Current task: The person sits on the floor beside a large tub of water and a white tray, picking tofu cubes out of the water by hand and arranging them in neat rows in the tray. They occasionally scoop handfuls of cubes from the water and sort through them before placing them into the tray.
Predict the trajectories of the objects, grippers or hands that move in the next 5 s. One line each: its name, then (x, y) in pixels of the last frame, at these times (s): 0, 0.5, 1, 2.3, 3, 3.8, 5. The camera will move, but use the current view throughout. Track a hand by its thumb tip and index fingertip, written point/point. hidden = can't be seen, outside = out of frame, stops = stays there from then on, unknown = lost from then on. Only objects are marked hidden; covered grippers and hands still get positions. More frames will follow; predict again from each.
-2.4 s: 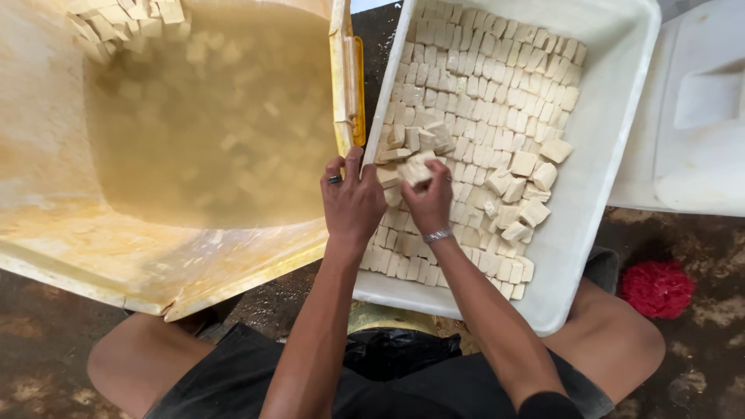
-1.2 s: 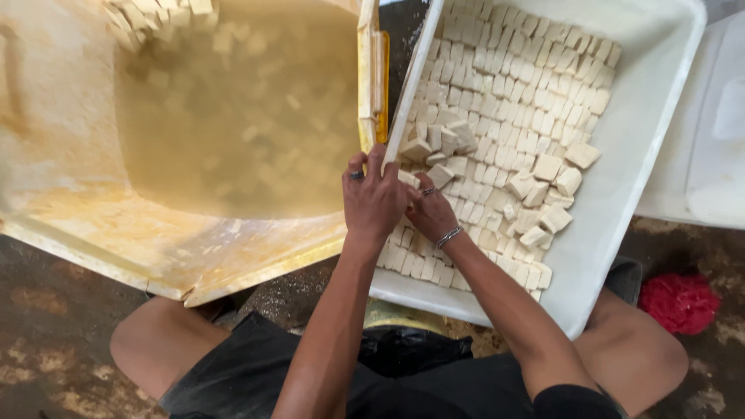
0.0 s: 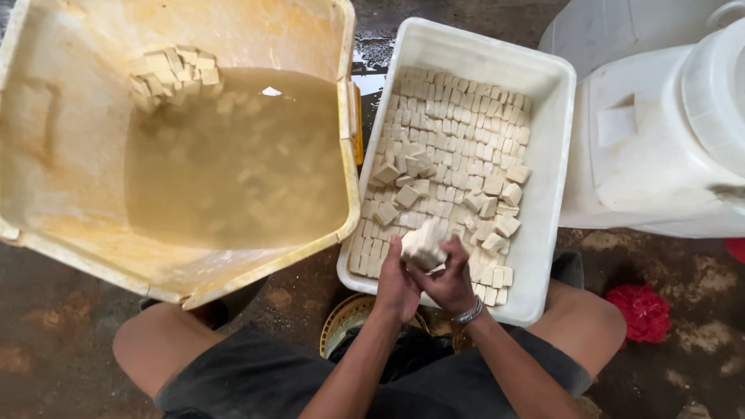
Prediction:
stack of white tofu cubes: (424, 243) (410, 264) (430, 257) (443, 260) (390, 210) (393, 217) hidden
left hand: (393, 237)/(420, 236) (403, 251)/(406, 248) (396, 252)/(422, 249) (417, 264)/(436, 276) (339, 226)/(335, 232) stops
right hand: (408, 270)/(441, 243) (418, 288)/(428, 275) (419, 279)/(447, 249) (426, 279)/(455, 244) (377, 221)/(389, 194) (386, 238)/(398, 202) (360, 257)/(369, 249)

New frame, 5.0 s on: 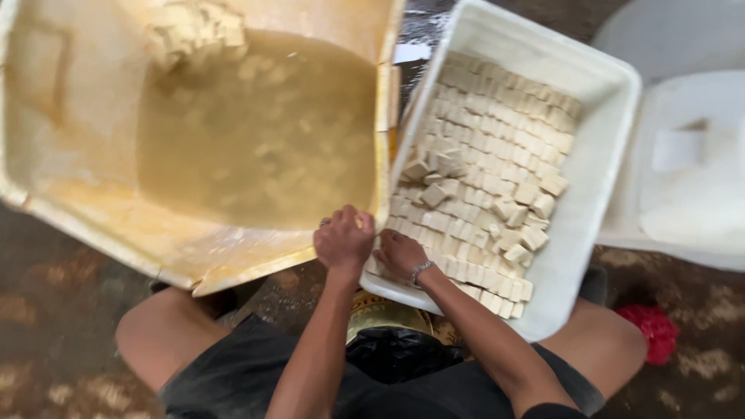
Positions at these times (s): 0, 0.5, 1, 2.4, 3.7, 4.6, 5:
broken tofu scraps: hidden hidden hidden hidden (497, 257) (497, 207) (553, 186)
left hand: (359, 214)/(352, 218) (372, 195)/(357, 206) (385, 187)/(361, 199) (387, 190)/(363, 199) (387, 189)/(365, 199) (383, 193)/(360, 203) (379, 192)/(353, 200)
right hand: (375, 249)/(384, 242) (558, 211)/(555, 205) (517, 243)/(526, 233) (489, 230)/(495, 217) (488, 237)/(484, 239) (500, 202)/(501, 195) (540, 178)/(539, 179)

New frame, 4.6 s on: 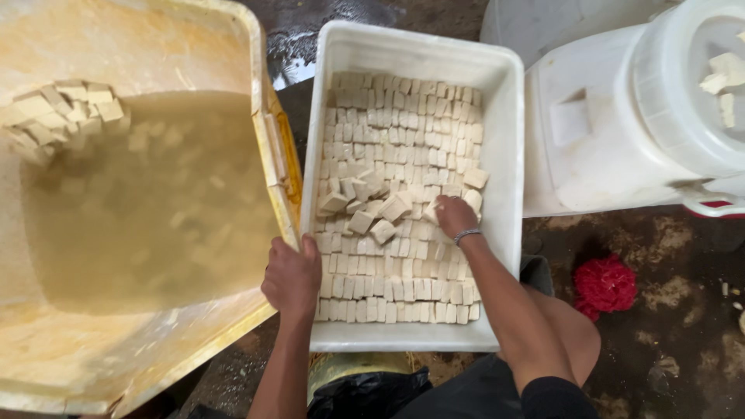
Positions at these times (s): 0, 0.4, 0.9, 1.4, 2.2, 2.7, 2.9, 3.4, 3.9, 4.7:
broken tofu scraps: (433, 211) (476, 179) outside (734, 74) hidden hidden hidden hidden hidden hidden
stack of white tofu cubes: hidden hidden hidden hidden (433, 211) (410, 208) (386, 205) (377, 230) (415, 231) (447, 276)
right hand: (434, 205)/(435, 197) (462, 173)/(462, 175) outside (494, 160)/(499, 166) (430, 224)/(431, 209) (409, 218)/(415, 202) (387, 218)/(394, 198) (376, 244)/(384, 221) (419, 246)/(421, 211) (444, 278)/(446, 265)

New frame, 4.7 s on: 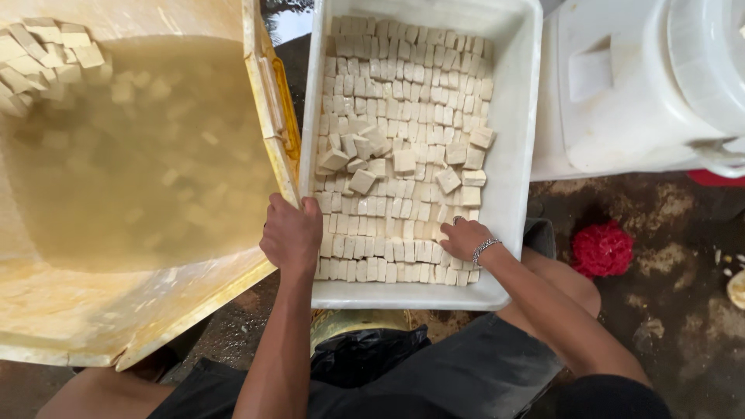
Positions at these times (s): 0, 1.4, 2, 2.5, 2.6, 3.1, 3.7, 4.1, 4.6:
stack of white tofu cubes: hidden (442, 177) (419, 155) (476, 145) (472, 143) (493, 136) (457, 146) (436, 160) (431, 186)
right hand: (444, 241)/(446, 229) (438, 186)/(450, 171) (410, 158)/(429, 142) (469, 152)/(487, 137) (465, 150)/(481, 133) (486, 140)/(500, 128) (448, 154)/(468, 136) (426, 172)/(444, 148) (429, 193)/(435, 165)

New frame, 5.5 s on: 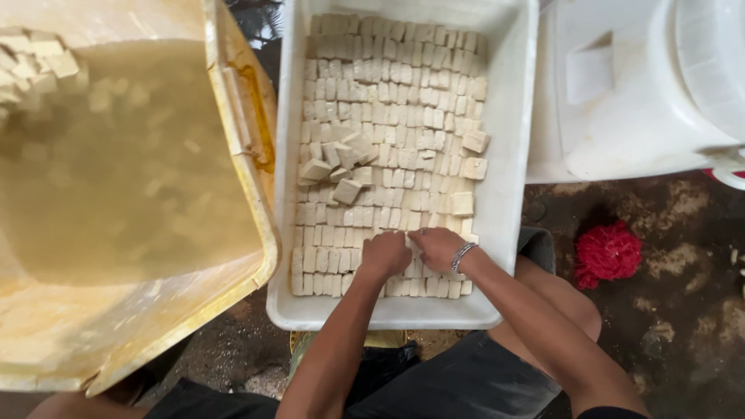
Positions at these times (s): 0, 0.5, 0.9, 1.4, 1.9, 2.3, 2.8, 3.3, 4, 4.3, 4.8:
small bunch of tofu cubes: (474, 168) (472, 170) (455, 163) (460, 168) (465, 194) (450, 186) (376, 235) (372, 238) (391, 244) (390, 239) hidden
white tofu cube: (346, 191) (346, 191) (346, 191) (347, 186) (339, 179) (331, 189) (352, 226) (360, 238) hidden hidden hidden
left hand: (402, 251)/(400, 243) (359, 218)/(356, 203) (326, 189)/(318, 169) (351, 197)/(352, 188) (353, 203)/(355, 191) (353, 211)/(353, 198) (361, 227)/(346, 204) (364, 251)/(354, 233) (384, 244)/(376, 227) (389, 250)/(383, 232) (342, 207)/(332, 182)
right hand: (425, 253)/(410, 232) (469, 146)/(466, 139) (466, 173)/(460, 162) (468, 181)/(461, 168) (450, 212)/(466, 188) (444, 203)/(454, 177) (390, 248)/(372, 235) (386, 248)/(372, 226) (399, 254)/(387, 231) (400, 248)/(401, 234) (353, 168)/(357, 148)

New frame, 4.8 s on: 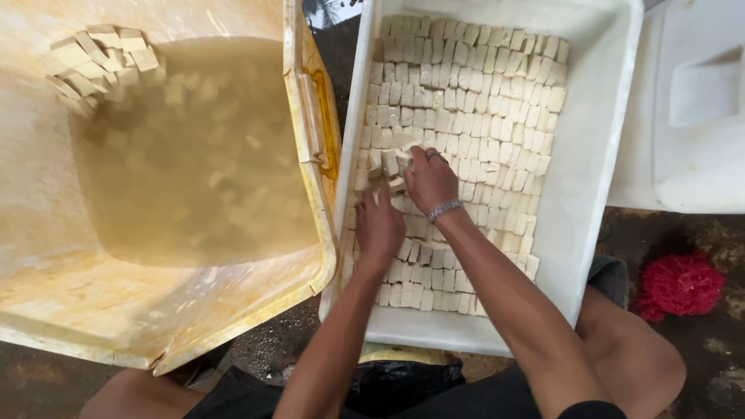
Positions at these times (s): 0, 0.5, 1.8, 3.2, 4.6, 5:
stack of white tofu cubes: (410, 151) (456, 184) (426, 157) (418, 230) (384, 216) hidden
white tofu cube: (390, 163) (382, 157) (398, 288) (409, 250) hidden hidden
left hand: (392, 213)/(385, 186) (397, 168)/(390, 158) (402, 287)/(398, 270) (385, 235)/(406, 228) (369, 197)/(368, 179) (397, 214)/(385, 220)
right hand: (408, 174)/(414, 153) (452, 198)/(464, 185) (420, 176)/(425, 150) (413, 258)/(422, 218) (385, 236)/(379, 211) (388, 221)/(374, 218)

